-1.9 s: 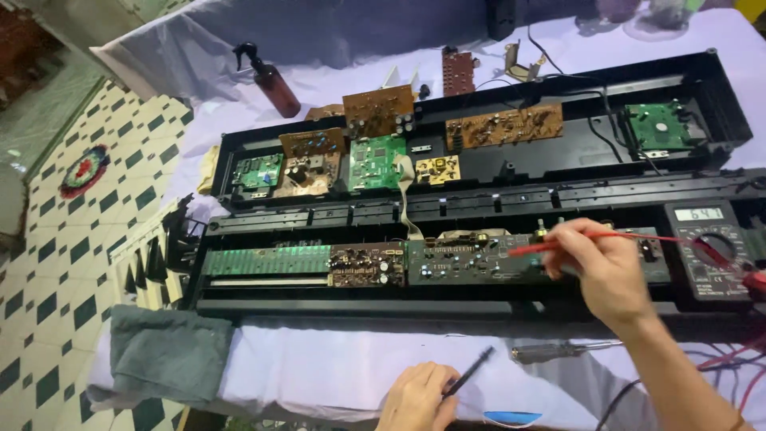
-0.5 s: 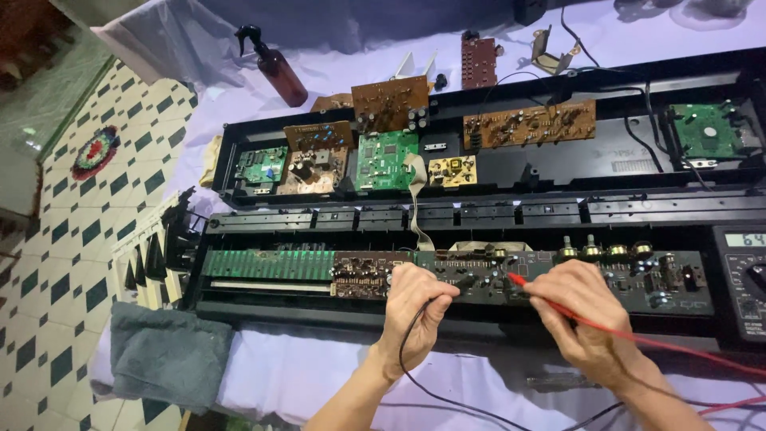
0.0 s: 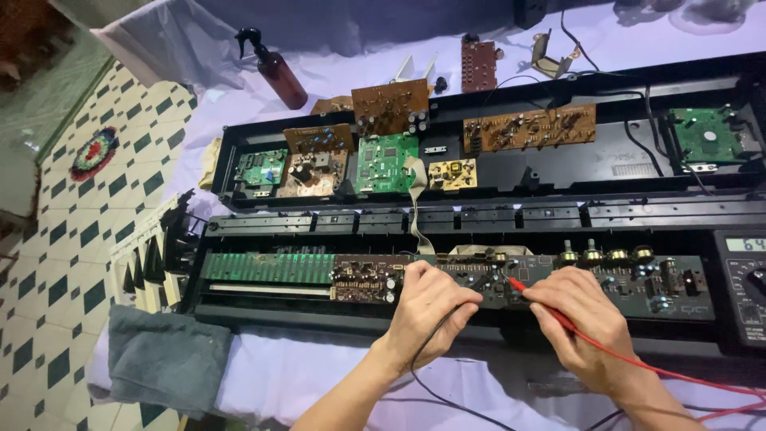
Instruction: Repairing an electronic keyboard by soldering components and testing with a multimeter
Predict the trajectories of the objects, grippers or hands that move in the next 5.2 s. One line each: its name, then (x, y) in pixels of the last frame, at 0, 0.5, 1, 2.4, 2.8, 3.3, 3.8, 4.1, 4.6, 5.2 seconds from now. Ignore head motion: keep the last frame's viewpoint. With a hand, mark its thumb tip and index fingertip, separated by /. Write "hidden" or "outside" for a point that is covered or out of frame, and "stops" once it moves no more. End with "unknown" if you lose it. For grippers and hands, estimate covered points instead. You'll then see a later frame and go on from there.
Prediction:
left hand: (475, 304)/(477, 301) (469, 304)/(473, 304) (471, 303)/(474, 296) (467, 302)/(470, 301) (465, 304)/(469, 304) (457, 304)/(462, 309) (454, 303)/(460, 309) (459, 305)/(465, 308) stops

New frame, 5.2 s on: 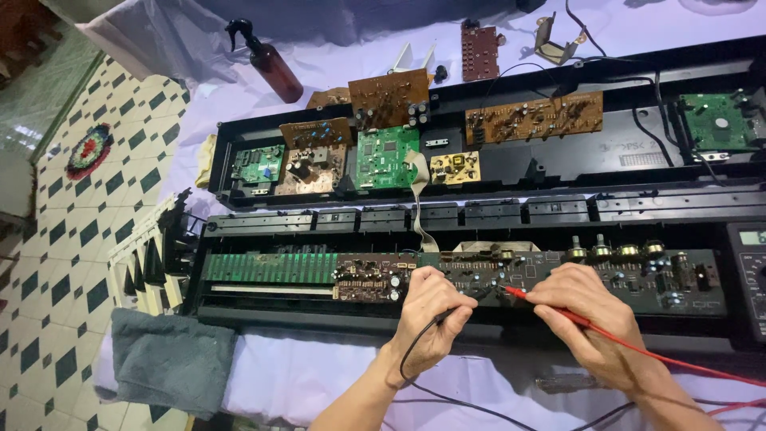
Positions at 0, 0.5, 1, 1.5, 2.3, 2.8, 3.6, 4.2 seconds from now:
red multimeter probe: (541, 303) (545, 308) (554, 306) (557, 301) (550, 302) (541, 306) (639, 298) (643, 290)
right hand: (538, 310)/(531, 303) (544, 312)/(535, 311) (552, 307)/(542, 307) (552, 299)/(543, 303) (546, 304)/(539, 303) (535, 311)/(529, 306) (633, 292)/(627, 295) (631, 290)/(628, 285)

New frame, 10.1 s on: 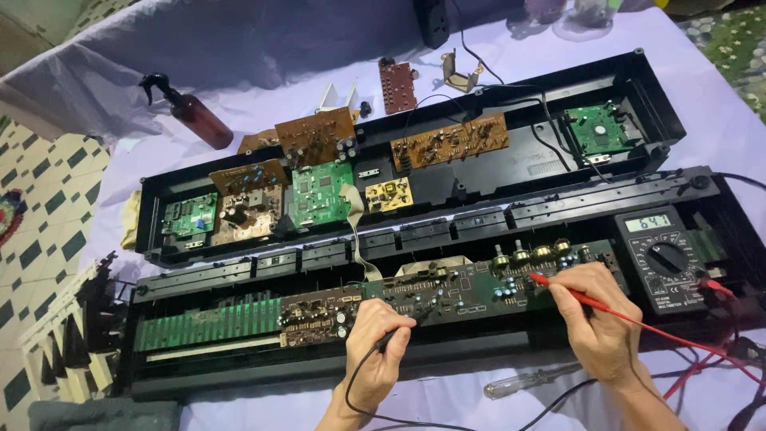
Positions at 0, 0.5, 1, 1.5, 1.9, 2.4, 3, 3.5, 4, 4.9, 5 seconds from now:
red multimeter probe: (567, 292) (564, 292) (569, 292) (576, 289) (579, 287) (583, 290) (580, 286) (579, 283) (586, 285) stops
right hand: (558, 285)/(553, 289) (556, 285)/(551, 295) (561, 284)/(554, 291) (571, 280)/(562, 289) (575, 277)/(568, 285) (580, 277)/(571, 286) (578, 276)/(569, 285) (575, 271)/(568, 281) (582, 274)/(573, 285) (583, 273)/(578, 280) (584, 272)/(579, 281)

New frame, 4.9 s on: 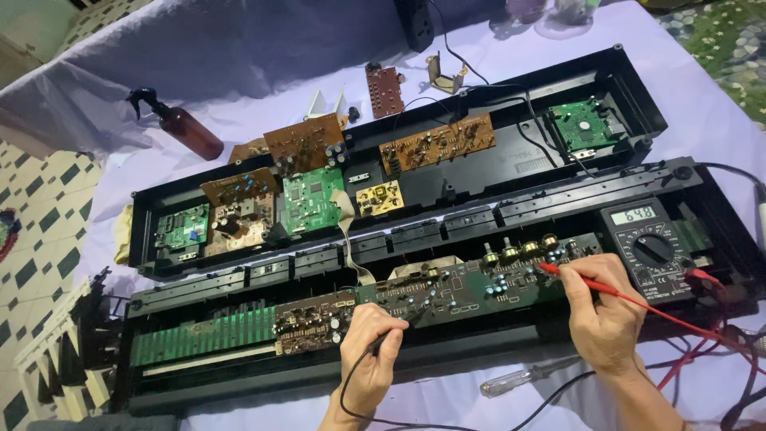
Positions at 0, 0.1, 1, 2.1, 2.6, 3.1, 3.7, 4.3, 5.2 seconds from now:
red multimeter probe: (576, 278) (576, 277) (582, 278) (587, 278) (587, 279) (577, 279) (557, 295) stops
right hand: (570, 267)/(566, 275) (572, 266)/(567, 275) (576, 265)/(570, 276) (585, 266)/(579, 277) (586, 267)/(577, 278) (573, 268)/(567, 277) (545, 286)/(543, 297) stops

